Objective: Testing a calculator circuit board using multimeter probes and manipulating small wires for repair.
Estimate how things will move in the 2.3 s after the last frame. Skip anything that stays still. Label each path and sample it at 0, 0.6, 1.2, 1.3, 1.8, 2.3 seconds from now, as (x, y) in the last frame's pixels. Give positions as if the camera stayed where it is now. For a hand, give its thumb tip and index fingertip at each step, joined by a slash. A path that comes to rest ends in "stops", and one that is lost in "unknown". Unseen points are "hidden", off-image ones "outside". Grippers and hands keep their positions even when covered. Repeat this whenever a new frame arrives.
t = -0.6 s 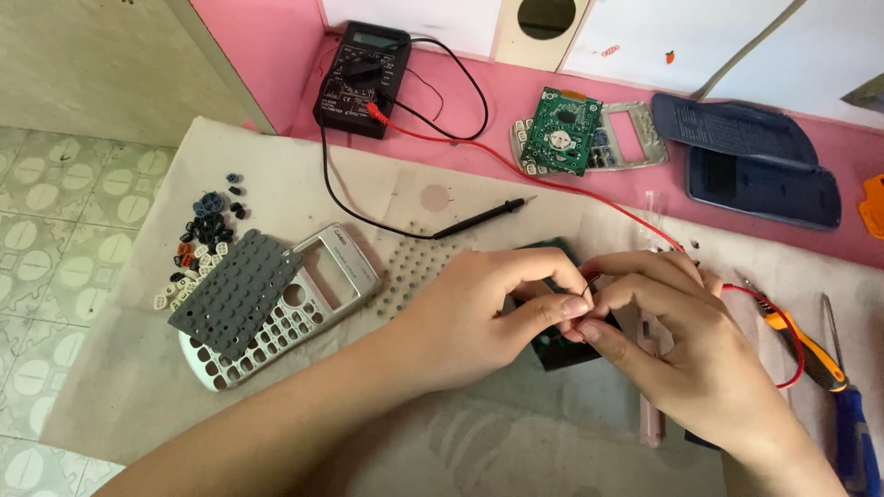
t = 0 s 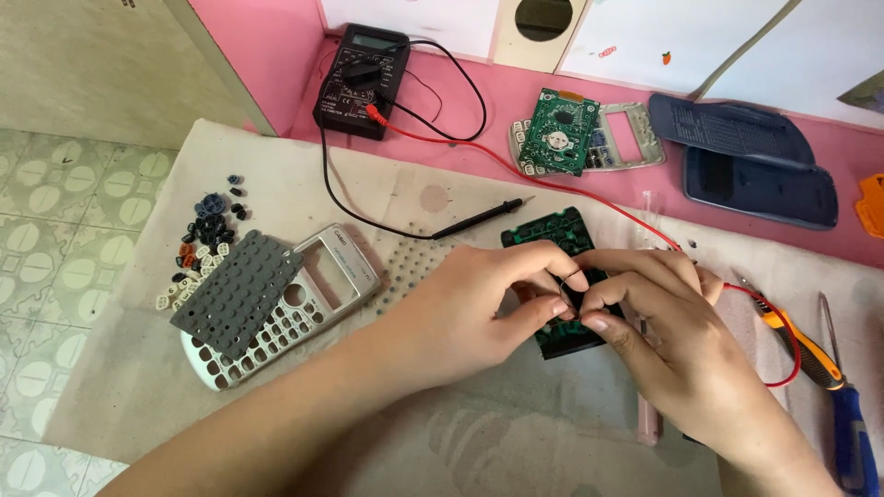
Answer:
green circuit board in dark calculator case: (555, 282) (566, 266) (559, 273) (556, 280) (568, 264) (564, 273)
red multimeter probe with lead: (727, 286) (738, 288) (747, 292) (747, 293) (661, 292) (672, 280)
left hand: (560, 304)/(581, 289) (590, 320)/(533, 317) (559, 303)/(586, 295) (557, 297)/(588, 294) (552, 322)/(581, 270) (565, 294)/(571, 271)
right hand: (593, 316)/(584, 327) (592, 307)/(585, 310) (590, 296)/(588, 305) (591, 298)/(591, 307) (618, 284)/(613, 288) (625, 268)/(608, 268)

